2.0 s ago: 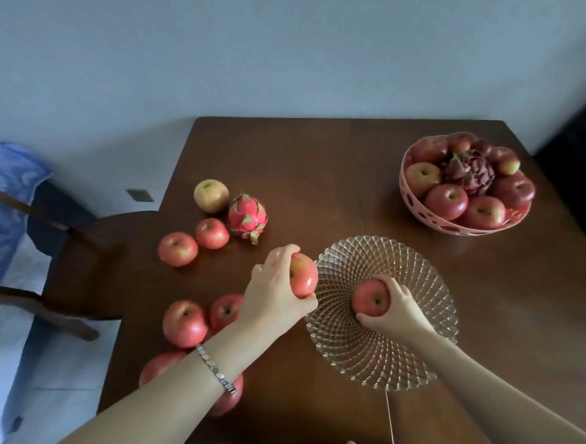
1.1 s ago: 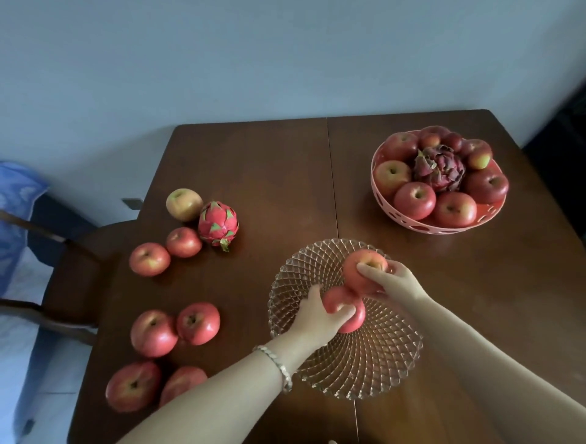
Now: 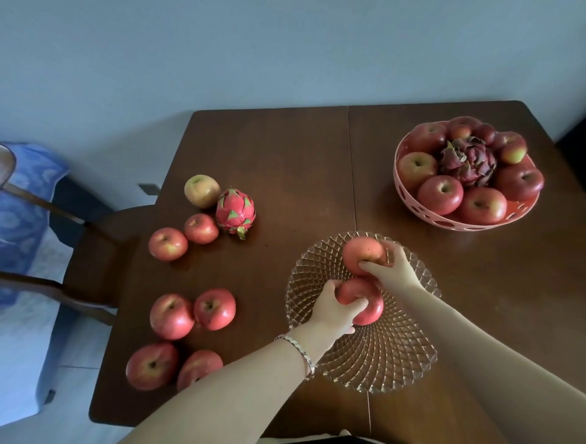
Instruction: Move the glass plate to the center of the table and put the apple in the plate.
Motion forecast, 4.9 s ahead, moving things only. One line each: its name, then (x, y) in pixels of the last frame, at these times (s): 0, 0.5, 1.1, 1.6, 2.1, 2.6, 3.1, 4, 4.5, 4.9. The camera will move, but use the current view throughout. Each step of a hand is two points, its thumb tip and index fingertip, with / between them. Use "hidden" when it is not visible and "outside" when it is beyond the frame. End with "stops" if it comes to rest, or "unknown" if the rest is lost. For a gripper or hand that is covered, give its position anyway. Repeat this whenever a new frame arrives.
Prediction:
red apple: (214, 309) (214, 309) (214, 309) (240, 288) (330, 278) stops
red apple: (172, 316) (172, 316) (172, 316) (172, 316) (172, 316) (172, 316) (218, 317) (320, 320) (323, 321) (318, 318)
left hand: (367, 297)/(350, 282) (367, 302)/(348, 287) (353, 288)/(322, 262) (258, 301)/(241, 262) (331, 296)/(341, 256) (326, 295)/(321, 254) (205, 312)/(179, 281) (330, 340)/(322, 294) (332, 335)/(326, 298) (322, 372)/(325, 323)
right hand: (358, 264)/(377, 244) (358, 262)/(372, 240) (353, 260)/(383, 246) (352, 263)/(380, 247) (353, 263)/(380, 248) (333, 271)/(383, 249) stops

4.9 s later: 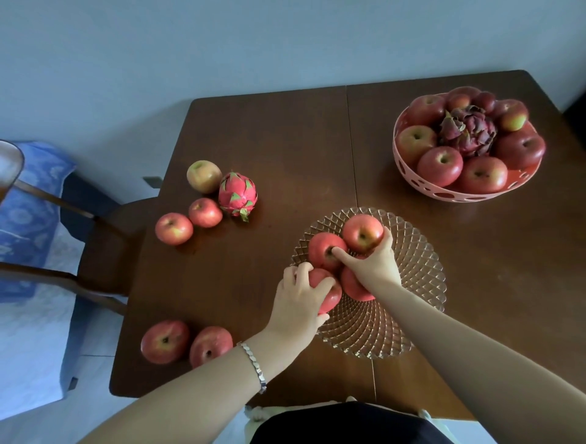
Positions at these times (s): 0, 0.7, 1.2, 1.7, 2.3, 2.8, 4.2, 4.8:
orange-red apple: (363, 233) (365, 236) (376, 241) stops
dark red apple: (211, 348) (211, 348) (211, 348) (228, 337) (373, 324) (352, 322) (343, 322) (348, 326)
large red apple: (166, 341) (166, 341) (166, 341) (166, 341) (166, 341) (166, 341) (166, 341) (295, 301)
left hand: (327, 341)/(328, 295) (329, 311)/(323, 264) (326, 304)/(307, 253) (255, 339)/(235, 310) (338, 300)/(339, 267) (321, 297)/(346, 270) (241, 318)/(219, 265) (318, 272)/(306, 256)
right hand: (333, 249)/(384, 223) (373, 231)/(389, 233) (355, 256)/(382, 246) (339, 266)/(345, 227) (356, 346)/(372, 305) (332, 316)/(372, 304) (318, 323)/(354, 335) (301, 339)/(315, 258)

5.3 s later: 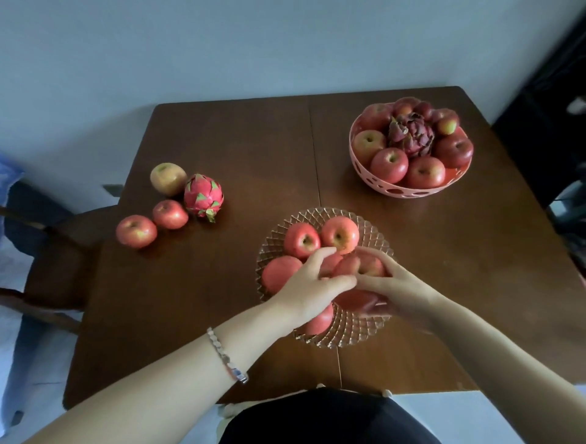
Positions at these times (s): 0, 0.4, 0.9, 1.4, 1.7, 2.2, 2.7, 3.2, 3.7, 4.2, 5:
large red apple: (358, 281) (367, 302) (354, 308) (350, 308) (348, 307) (358, 311) stops
red-yellow apple: (136, 232) (136, 232) (136, 232) (136, 232) (136, 232) (135, 228) (169, 238) (345, 240) (369, 267) (369, 265) hidden
left hand: (355, 273)/(340, 241) (331, 303)/(337, 265) (327, 325)/(336, 270) (321, 329)/(333, 273) (321, 327)/(331, 273) (159, 241)/(131, 206) (182, 223)/(168, 221) (309, 247)/(303, 237) (356, 308)/(356, 279) (348, 343)/(347, 291) (166, 220)/(167, 203)
right hand: (343, 279)/(346, 251) (344, 297)/(382, 284) (347, 336)/(342, 279) (336, 323)/(358, 290) (324, 327)/(357, 287) (240, 226)/(250, 215) (198, 248)/(203, 214) (334, 241)/(355, 221) (363, 262)/(370, 244) (354, 279)/(366, 246) (188, 193)/(193, 179)

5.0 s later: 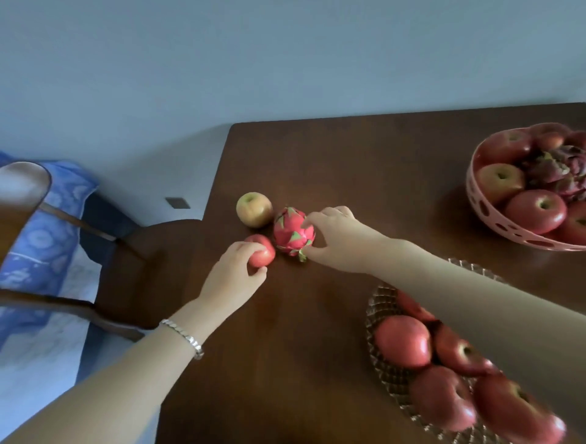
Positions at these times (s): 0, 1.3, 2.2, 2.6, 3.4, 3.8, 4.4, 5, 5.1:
small red apple: (259, 251) (337, 285) (462, 356) (469, 361) (469, 362) (467, 362) (492, 376) stops
yellow apple: (255, 210) (459, 261) (464, 305) (466, 302) (467, 307) stops
bright pink dragon fruit: (294, 232) (294, 233) (294, 233) (294, 233) (294, 233) (294, 233) (298, 225) (497, 241) (536, 270)
left hand: (265, 266)/(264, 245) (358, 299)/(339, 259) (501, 378)/(462, 326) (499, 391)/(470, 326) (489, 388)/(447, 337) (490, 390)/(434, 330) (328, 226)/(280, 204) (551, 281)/(497, 195) outside/(524, 219)
right hand: (301, 244)/(300, 223) (425, 273)/(449, 230) (464, 299)/(457, 263) (465, 303)/(460, 265) (453, 272)/(443, 252) (453, 284)/(440, 264) (429, 242)/(419, 230) (511, 240)/(480, 208) (561, 272)/(528, 227)

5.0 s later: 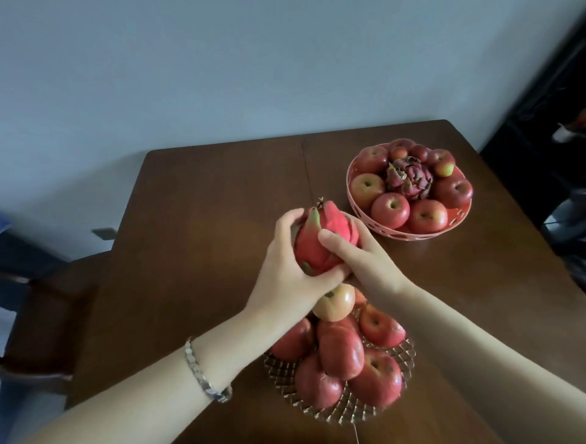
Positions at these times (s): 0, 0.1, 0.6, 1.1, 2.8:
glass lattice plate: (339, 348) (339, 348) (339, 348) (339, 348) (288, 228)
orange-red apple: (358, 295) (358, 295) (358, 295) (358, 295) (296, 185)
red apple: (306, 296) (306, 296) (306, 296) (306, 296) (256, 200)
red apple: (292, 340) (292, 340) (292, 340) hidden (246, 229)
dark red apple: (319, 381) (319, 381) (319, 381) (319, 381) (275, 262)
large red apple: (375, 377) (375, 377) (375, 377) (375, 377) (318, 248)
small red apple: (341, 352) (341, 352) (336, 352) (323, 346) (267, 222)
yellow apple: (333, 301) (333, 301) (333, 301) (333, 301) (275, 190)
bright pink dragon fruit: (325, 239) (357, 259) (406, 313) (368, 338) (309, 212)
left hand: (348, 266)/(309, 203) (376, 300)/(331, 220) (353, 367)/(346, 318) (338, 360)/(327, 323) (239, 182)/(239, 207)
right hand: (314, 238)/(322, 213) (350, 258)/(355, 225) (400, 300)/(408, 284) (356, 321)/(391, 323) (315, 168)/(325, 207)

